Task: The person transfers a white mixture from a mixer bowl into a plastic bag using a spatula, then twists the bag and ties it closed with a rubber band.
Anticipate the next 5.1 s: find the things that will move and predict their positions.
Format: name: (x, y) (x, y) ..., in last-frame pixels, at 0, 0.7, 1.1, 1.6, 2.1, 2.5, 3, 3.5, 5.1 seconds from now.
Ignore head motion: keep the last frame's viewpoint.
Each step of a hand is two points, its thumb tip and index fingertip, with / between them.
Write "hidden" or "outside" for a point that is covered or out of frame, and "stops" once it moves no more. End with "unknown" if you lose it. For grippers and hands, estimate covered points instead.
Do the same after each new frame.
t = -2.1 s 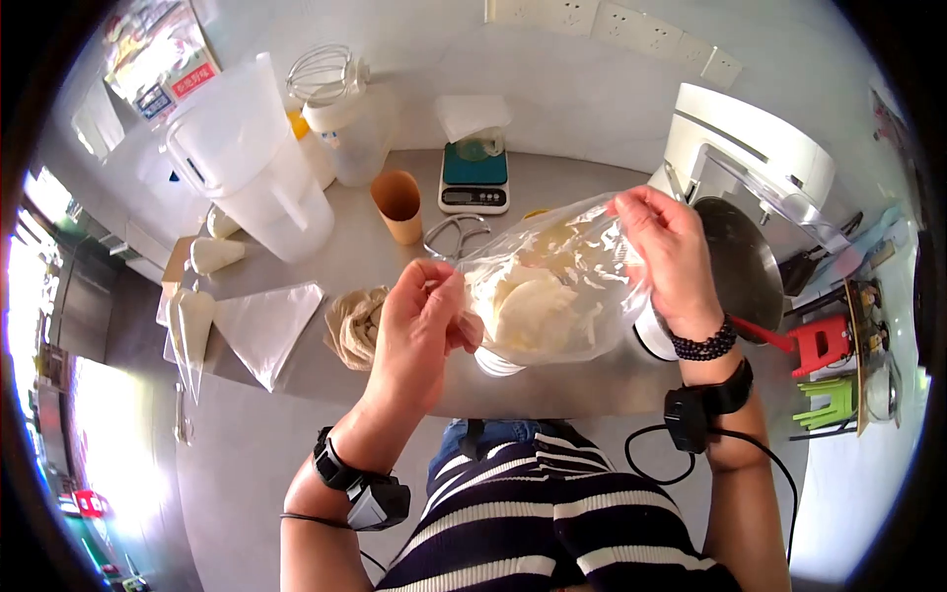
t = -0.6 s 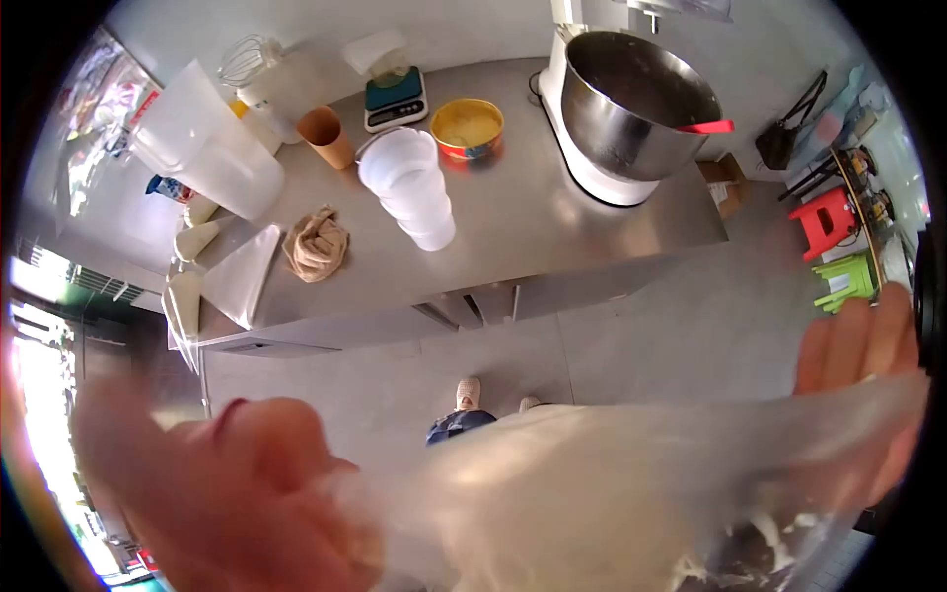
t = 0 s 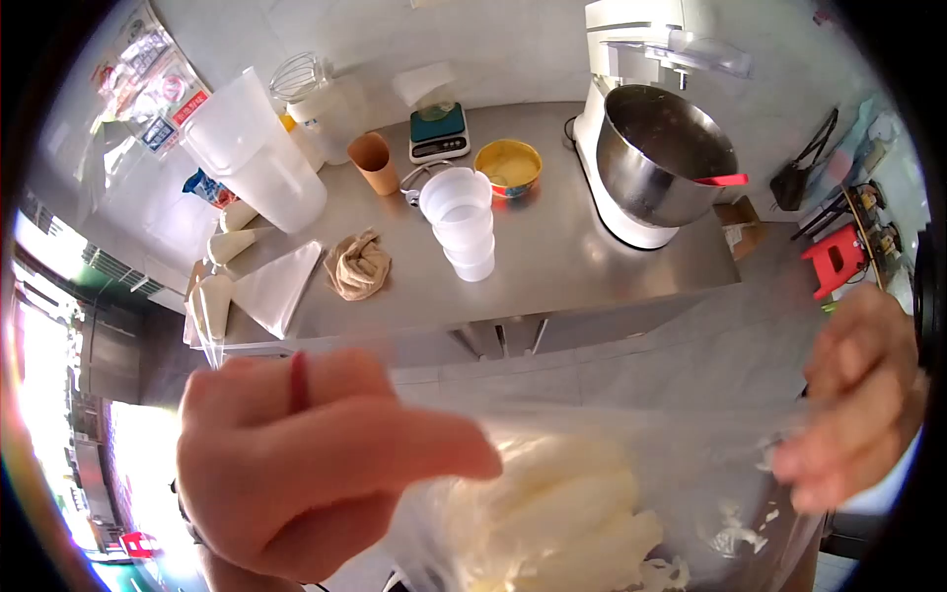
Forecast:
clear piping bag of white cream: (570, 503) (585, 516) (582, 494) (598, 448) (638, 421) (654, 450) (636, 488) (643, 492) (664, 475)
left hand: (405, 453)/(443, 458) (384, 567)/outside outside/(367, 562) (384, 504)/(292, 468) (480, 486)/(459, 454) (521, 535)/(482, 448) (409, 571)/(395, 516) (473, 559)/(448, 488) (500, 494)/(494, 436)
right hand: (801, 453)/(788, 497) (752, 541)/(786, 481) (757, 500)/(781, 454) (773, 459)/(792, 433) (783, 448)/(802, 432) (778, 451)/(801, 443) (781, 464)/(802, 450) (795, 460)/(819, 425) (791, 440)/(803, 442)

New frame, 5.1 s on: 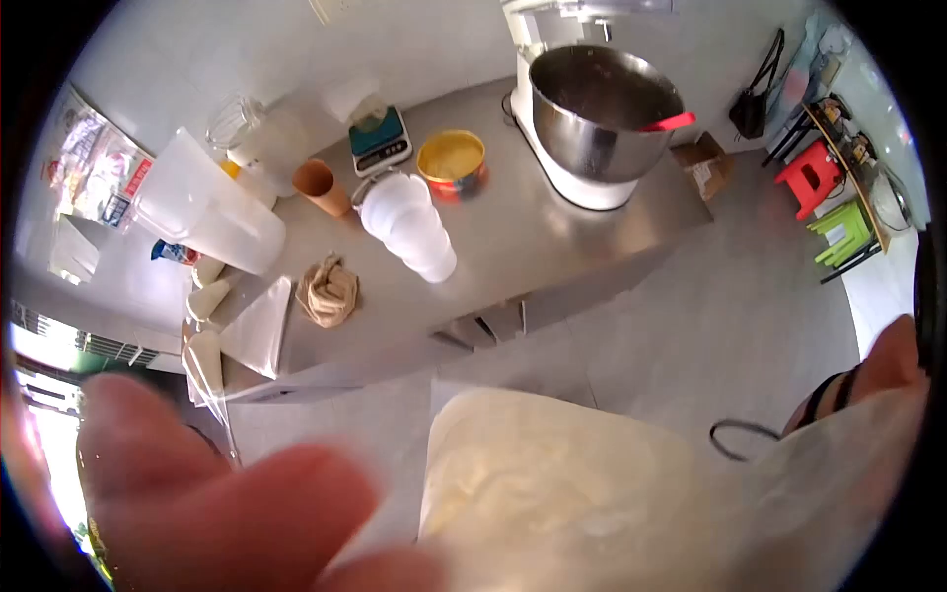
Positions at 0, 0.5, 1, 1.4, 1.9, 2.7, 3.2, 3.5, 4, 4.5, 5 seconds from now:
clear piping bag of white cream: (592, 488) (586, 450) (596, 436) (619, 425) (636, 456) (629, 444) (611, 463) (549, 494) (391, 470) (254, 464) (210, 407)
left hand: (417, 519)/(378, 475) (421, 500)/(391, 473) (424, 507)/(380, 479) (444, 481)/(418, 456) (451, 497)/(427, 467) (447, 488)/(439, 463) (433, 532)/(428, 517) (418, 512)/(400, 523) (338, 512)/(334, 513) (257, 501)/(252, 497) (211, 441)/(204, 435)
right hand: (770, 414)/(786, 414) (775, 417)/(776, 391) (784, 411)/(794, 404) (793, 409)/(803, 390) (811, 429)/(824, 401) (800, 439)/(813, 397) (768, 440)/(792, 393) (722, 409)/(739, 384) (472, 372)/(462, 358) (326, 305)/(321, 286) (243, 358)/(230, 339)

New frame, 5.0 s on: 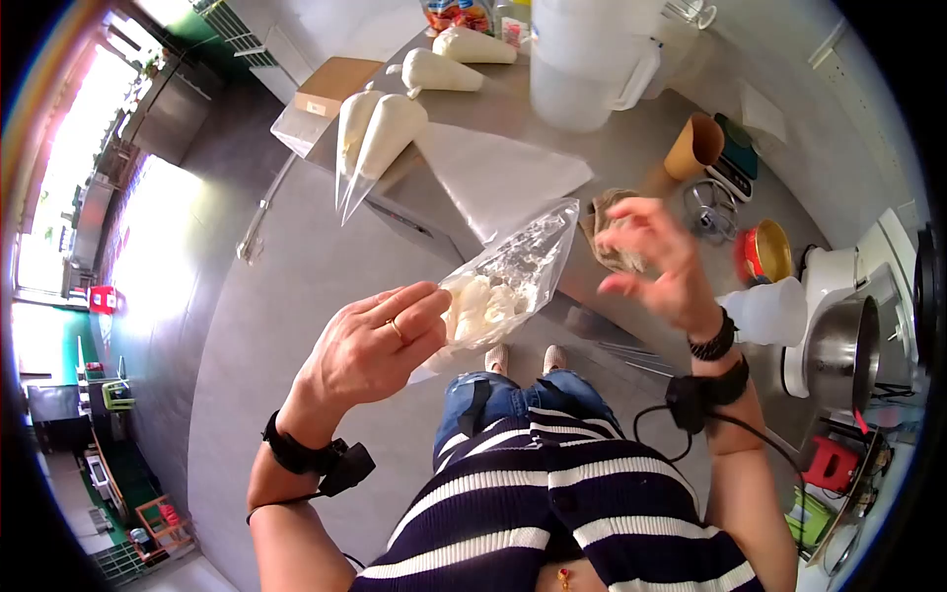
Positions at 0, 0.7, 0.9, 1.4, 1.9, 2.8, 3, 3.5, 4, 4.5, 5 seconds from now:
clear piping bag of white cream: (493, 293) (588, 298) (566, 293) (560, 216) (518, 187) (551, 228) (548, 231) (529, 250) (526, 249) (569, 254) (550, 280)
left hand: (433, 333)/(438, 323) (518, 353)/(518, 360) (503, 336)/(475, 331) (498, 231)/(478, 234) (508, 236)/(506, 232) (520, 221)/(511, 218) (526, 223)/(514, 222) (501, 219)/(479, 198) (564, 280)/(555, 221) (565, 254)/(570, 220) (569, 270)/(567, 230)
right hand: (606, 281)/(610, 238) (654, 260)/(658, 248) (648, 248)/(654, 237) (669, 203)/(675, 174) (559, 175)/(532, 140) (580, 211)/(576, 189) (574, 219)/(575, 195) (536, 226)/(546, 212) (532, 249)/(538, 241) (592, 249)/(585, 197) (579, 242)/(583, 235)

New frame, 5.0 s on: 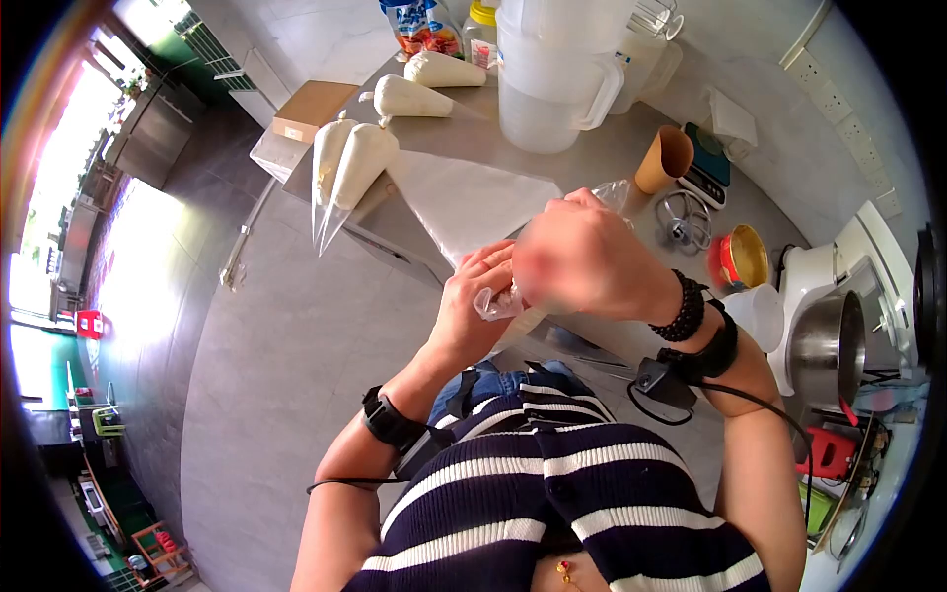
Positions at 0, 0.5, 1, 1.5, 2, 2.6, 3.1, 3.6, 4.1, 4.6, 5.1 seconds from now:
clear piping bag of white cream: (515, 311) (536, 289) (531, 301) (522, 321) (539, 303) (544, 304) (546, 311) (543, 322) (556, 321) (572, 312) (516, 275)
left hand: (536, 298)/(531, 260) (536, 296)/(539, 258) (538, 301)/(541, 254) (548, 299)/(545, 264) (547, 292)/(549, 267) (551, 293)/(550, 257) (556, 291)/(551, 266) (554, 301)/(561, 276) (563, 290)/(569, 279) (571, 287)/(577, 277) (511, 236)/(520, 249)
right hand: (541, 273)/(544, 268) (566, 290)/(546, 237) (547, 273)/(550, 261) (549, 268)/(548, 266) (583, 288)/(575, 252) (567, 263)/(558, 248) (563, 282)/(544, 255) (552, 313)/(542, 259) (560, 273)/(556, 262) (578, 260)/(583, 256) (592, 261)/(593, 251)

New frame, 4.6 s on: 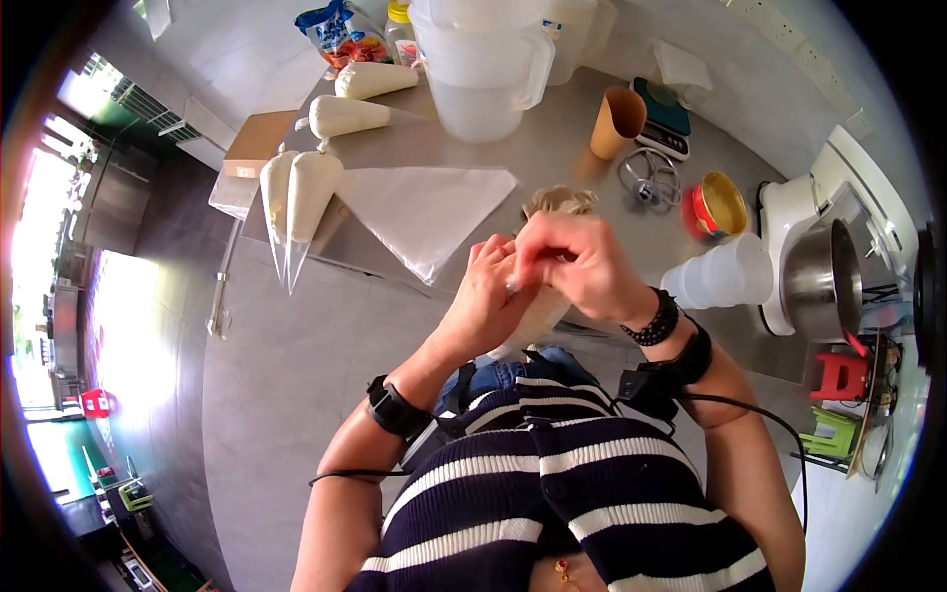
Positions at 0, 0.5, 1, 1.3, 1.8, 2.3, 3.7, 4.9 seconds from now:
clear piping bag of white cream: (539, 314) (473, 286) (473, 269) (433, 265) (434, 252) (478, 245) (567, 266) (565, 277)
thin rubber band: hidden hidden hidden hidden hidden hidden (615, 231) (565, 236)
left hand: (535, 284)/(540, 273) (459, 247)/(472, 257) (458, 243)/(470, 250) (422, 251)/(435, 259) (426, 236)/(438, 244) (473, 218)/(489, 215) (568, 234)/(570, 234) (558, 243)/(549, 227)
right hand: (532, 260)/(537, 255) (560, 241)/(560, 232) (627, 144)/(626, 133) (621, 135)/(622, 132) (631, 113)/(622, 106) (631, 106)/(628, 105) (630, 240)/(609, 169) (564, 257)/(567, 235)

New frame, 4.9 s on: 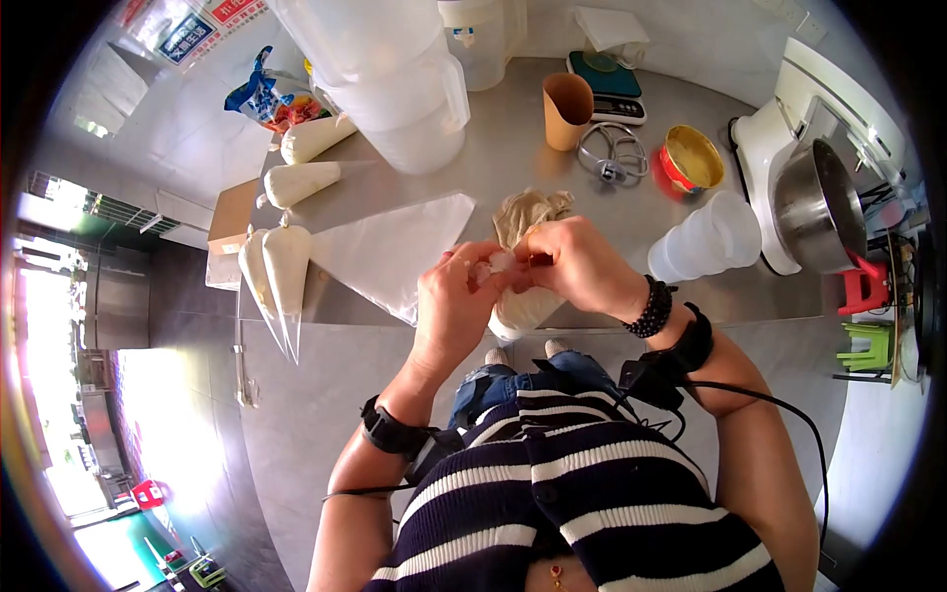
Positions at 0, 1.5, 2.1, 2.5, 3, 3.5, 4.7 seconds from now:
clear piping bag of white cream: (524, 305) (512, 314) (521, 319) (516, 292) (522, 308) (517, 311) (511, 323)
thin rubber band: (513, 263) hidden (509, 286) (519, 278) (515, 260) (502, 273) (493, 299)
left hand: (508, 273)/(495, 259) (495, 287)/(516, 273) (494, 311)/(499, 311) (479, 289)/(468, 296) (540, 303)/(512, 236) (518, 287)/(518, 275) (500, 321)/(513, 308)
right hand: (517, 285)/(516, 261) (515, 279)/(511, 268) (525, 287)/(519, 284) (544, 264)/(542, 261) (522, 255)/(521, 255) (514, 273)/(511, 276) (531, 269)/(503, 253)

